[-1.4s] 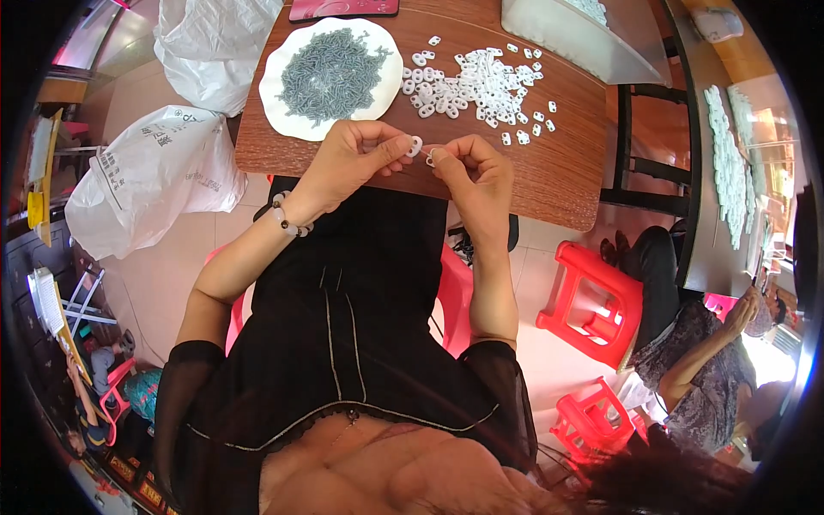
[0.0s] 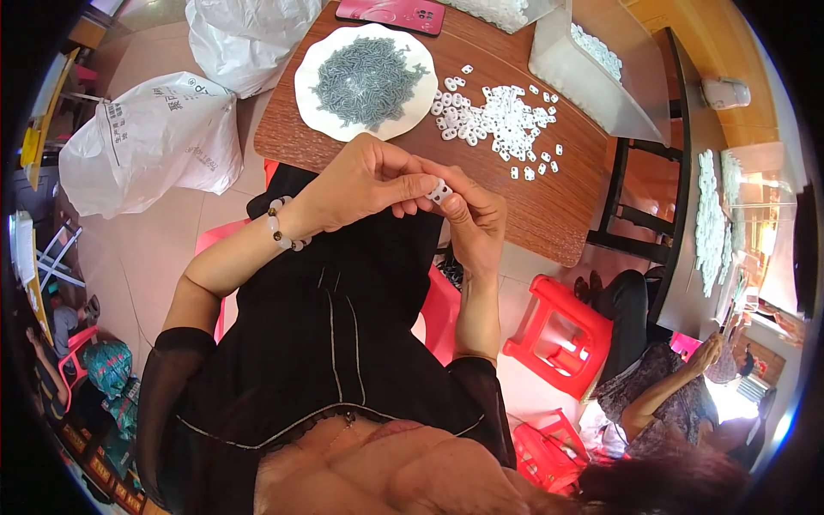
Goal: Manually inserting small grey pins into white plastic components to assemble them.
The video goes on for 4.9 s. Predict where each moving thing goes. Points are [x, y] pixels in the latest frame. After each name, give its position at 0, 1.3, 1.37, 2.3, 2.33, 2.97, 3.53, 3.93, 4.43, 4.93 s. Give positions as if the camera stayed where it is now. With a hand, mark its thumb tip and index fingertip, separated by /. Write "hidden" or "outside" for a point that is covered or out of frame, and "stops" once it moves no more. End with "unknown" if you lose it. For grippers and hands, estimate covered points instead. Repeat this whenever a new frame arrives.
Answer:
white oval plastic housing: [439, 192] [438, 190] [438, 190] [440, 196] [440, 196] [445, 189] [445, 171] [441, 167] [464, 164] [467, 159]
left hand: [435, 182]/[438, 190] [430, 182]/[433, 201] [430, 183]/[434, 201] [433, 193]/[440, 206] [433, 194]/[439, 207] [436, 188]/[439, 206] [437, 161]/[445, 182] [433, 157]/[439, 179] [453, 155]/[461, 172] [457, 148]/[464, 170]
right hand: [446, 196]/[428, 165] [445, 203]/[424, 167] [445, 204]/[424, 170] [441, 211]/[424, 175] [440, 211]/[424, 176] [438, 201]/[427, 173] [468, 185]/[433, 150] [470, 177]/[434, 147] [481, 164]/[458, 145] [483, 158]/[461, 142]

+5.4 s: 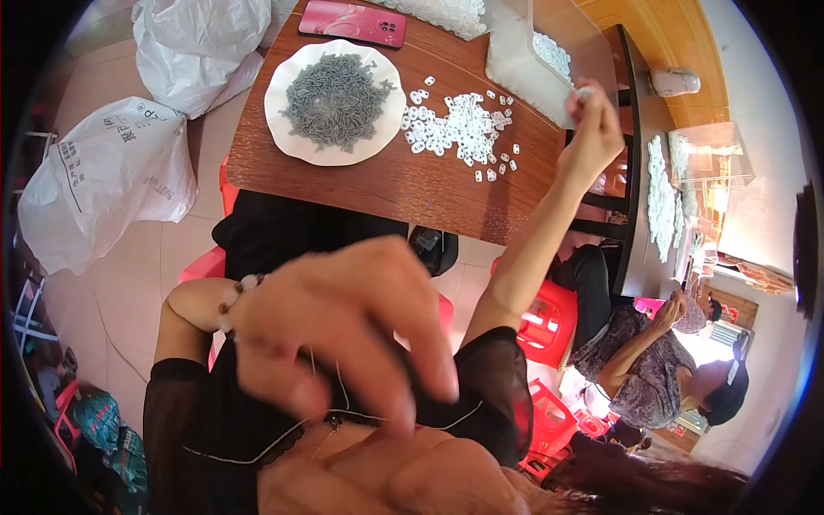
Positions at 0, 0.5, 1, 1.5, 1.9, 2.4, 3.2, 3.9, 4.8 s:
small white plastic insert: hidden hidden hidden [411, 135] [422, 131] [423, 146] [394, 127] [369, 121] [378, 113]
small grey pin: hidden hidden hidden hidden hidden hidden [358, 102] [362, 116] [374, 109]
left hand: [312, 421]/[381, 419] [245, 472]/[337, 510] [371, 214]/[390, 223] [353, 197]/[363, 193] [335, 131]/[339, 113] [339, 122]/[337, 117] [354, 105]/[355, 108] [356, 114]/[355, 125] [369, 109]/[358, 123]
right hand: [600, 93]/[589, 81] [581, 89]/[580, 84] [450, 159]/[452, 151] [413, 141]/[416, 132] [428, 136]/[426, 132] [421, 152]/[425, 138] [393, 130]/[395, 122] [368, 126]/[371, 122] [377, 119]/[374, 121]

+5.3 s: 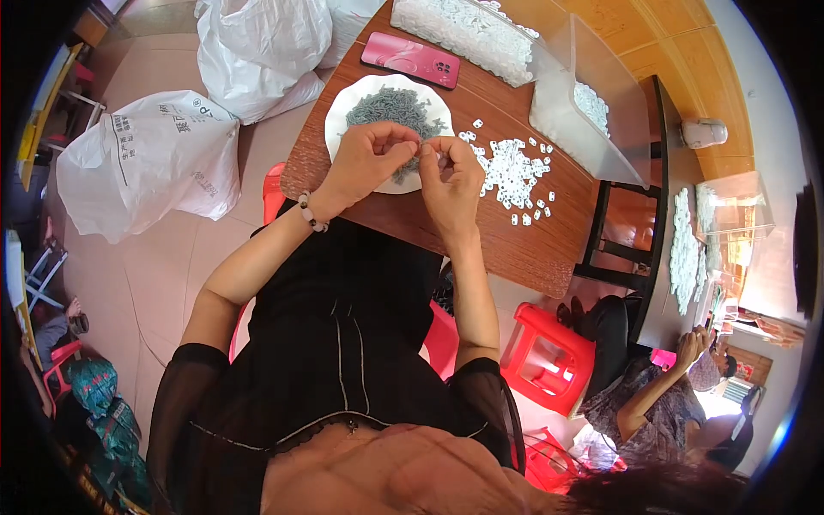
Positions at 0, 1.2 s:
small white plastic insert: [427, 147] [441, 168]
left hand: [414, 146]/[417, 145] [406, 150]/[401, 145]

